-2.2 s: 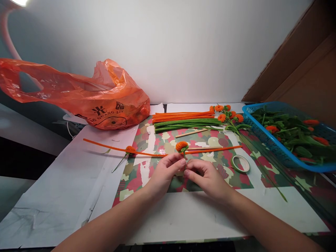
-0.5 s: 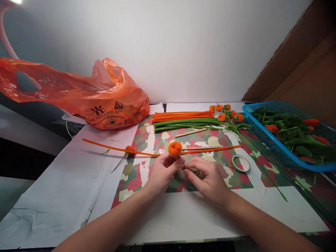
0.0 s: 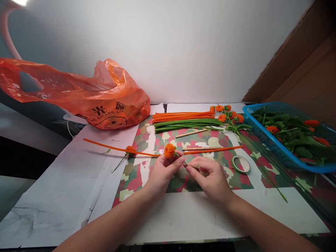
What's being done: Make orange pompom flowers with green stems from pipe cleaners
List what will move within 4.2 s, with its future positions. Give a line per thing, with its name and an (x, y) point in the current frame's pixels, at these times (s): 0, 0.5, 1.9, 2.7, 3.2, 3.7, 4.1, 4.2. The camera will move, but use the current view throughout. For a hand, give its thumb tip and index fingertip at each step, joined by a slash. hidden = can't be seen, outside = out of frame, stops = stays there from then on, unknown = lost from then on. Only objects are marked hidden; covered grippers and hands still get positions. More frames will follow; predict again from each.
orange pompom flower with green stem: (170, 152) (169, 151) (169, 153) (174, 151) (174, 151) (173, 150) (176, 151) (178, 151)
left hand: (185, 157)/(182, 157) (186, 159)/(184, 163) (188, 161)/(182, 165) (186, 160)/(188, 162) (189, 161)/(189, 163) (188, 161)/(189, 163) (189, 162)/(188, 168) (189, 162)/(186, 169)
right hand: (187, 168)/(185, 174) (187, 167)/(186, 174) (186, 172)/(187, 178) (190, 169)/(191, 179) (192, 168)/(193, 180) (190, 169)/(191, 179) (190, 169)/(190, 182) (190, 169)/(186, 180)

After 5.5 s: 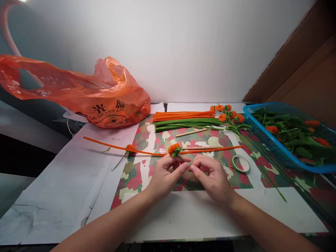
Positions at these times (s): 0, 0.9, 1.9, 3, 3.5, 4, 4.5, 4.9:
orange pompom flower with green stem: (175, 150) (178, 148) (176, 150) (172, 148) (168, 150) (169, 154) stops
left hand: (189, 163)/(190, 164) (177, 153)/(175, 158) (182, 156)/(184, 157) (185, 157)/(186, 156) (185, 157)/(184, 159) stops
right hand: (191, 166)/(196, 178) (180, 181)/(181, 179) (181, 175)/(185, 181) (186, 168)/(187, 177) (185, 168)/(188, 169) (188, 165)/(191, 174) (186, 168)/(190, 176) (188, 166)/(188, 165)

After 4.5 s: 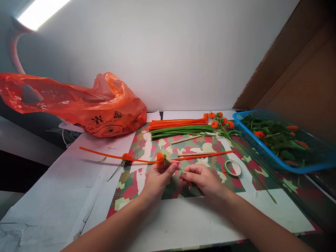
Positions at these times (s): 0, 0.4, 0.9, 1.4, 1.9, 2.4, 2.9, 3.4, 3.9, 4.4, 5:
orange pompom flower with green stem: (161, 161) (162, 162) (162, 163) (161, 162) (159, 160) (161, 161) (163, 157) (163, 157) (164, 155) stops
left hand: (178, 163)/(178, 166) (180, 164)/(179, 166) (179, 165)/(179, 166) (179, 163)/(178, 167) (178, 160)/(177, 163) (180, 163)/(179, 167) (179, 163)/(177, 170) (179, 164)/(175, 171) (179, 162)/(182, 162) (179, 163)/(177, 169) (180, 164)/(173, 172)
right hand: (181, 175)/(185, 182) (183, 173)/(183, 172) (185, 167)/(183, 179) (183, 171)/(183, 176) (187, 169)/(189, 180) (183, 170)/(182, 182) (180, 173)/(182, 177) (183, 175)/(181, 178) (180, 172)/(180, 176) (180, 174)/(180, 179) (182, 175)/(183, 185)

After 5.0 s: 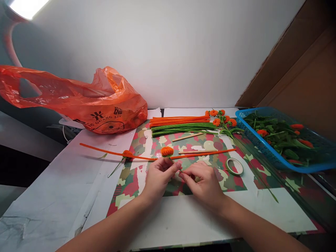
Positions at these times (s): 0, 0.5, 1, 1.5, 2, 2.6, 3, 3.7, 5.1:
left hand: (181, 162)/(174, 169) (181, 160)/(179, 164) (182, 162)/(182, 165) (179, 159)/(181, 162) (179, 160)/(181, 163) (180, 160)/(180, 166) (180, 161)/(173, 170) (178, 159)/(178, 165) (179, 163)/(182, 163)
right hand: (182, 173)/(183, 183) (179, 175)/(179, 182) (178, 181)/(184, 187) (182, 174)/(177, 185) (181, 176)/(178, 183) (181, 180)/(186, 184) (178, 180)/(179, 185) (186, 170)/(181, 181) (180, 174)/(175, 166)

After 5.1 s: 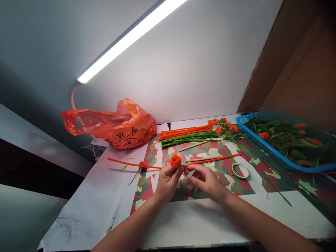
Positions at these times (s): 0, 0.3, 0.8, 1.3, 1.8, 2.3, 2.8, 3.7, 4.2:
orange pompom flower with green stem: (176, 162) (191, 171) (194, 168) (192, 164) (190, 167) (177, 152) hidden hidden hidden
long orange pipe cleaner: (163, 168) (163, 168) (163, 168) (163, 168) (163, 168) (163, 168) (163, 168) (177, 165) (169, 159)
thin wooden stick: (204, 158) (204, 158) (204, 158) (204, 158) (204, 158) (204, 158) (204, 158) (196, 164) (187, 161)
left hand: (185, 168)/(188, 168) (194, 177)/(193, 182) (191, 174)/(191, 181) (193, 174)/(193, 171) (191, 175)/(191, 179) (177, 157)/(179, 160) (115, 106)/(110, 100) (174, 164)/(174, 167) (162, 158)/(162, 158)
right hand: (186, 178)/(182, 172) (190, 181)/(189, 163) (194, 173)/(189, 171) (196, 162)/(189, 158) (193, 164)/(191, 171) (199, 157)/(192, 156) (195, 160)/(189, 160) (200, 159)/(196, 158) (199, 158)/(197, 160)

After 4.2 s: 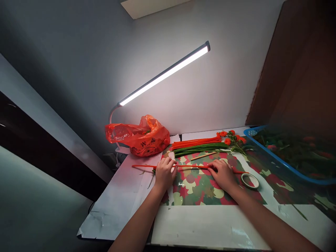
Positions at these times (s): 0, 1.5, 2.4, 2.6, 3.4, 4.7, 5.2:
orange pompom flower with green stem: (156, 170) (179, 161) (204, 178) (205, 178) (206, 178) (205, 169) (207, 167)
long orange pipe cleaner: (183, 166) (187, 161) stops
thin wooden stick: (198, 168) (205, 164) (219, 165) stops
left hand: (176, 165)/(176, 165) (177, 165)/(178, 163) (202, 182)/(203, 178) (205, 182)/(204, 182) (203, 175)/(206, 180) (203, 173)/(202, 173) (205, 177)/(201, 177)
right hand: (209, 167)/(208, 169) (209, 168)/(204, 164) (206, 184)/(200, 173) (204, 182)/(204, 179) (204, 184)/(201, 174) (207, 168)/(202, 169) (209, 165)/(203, 166)

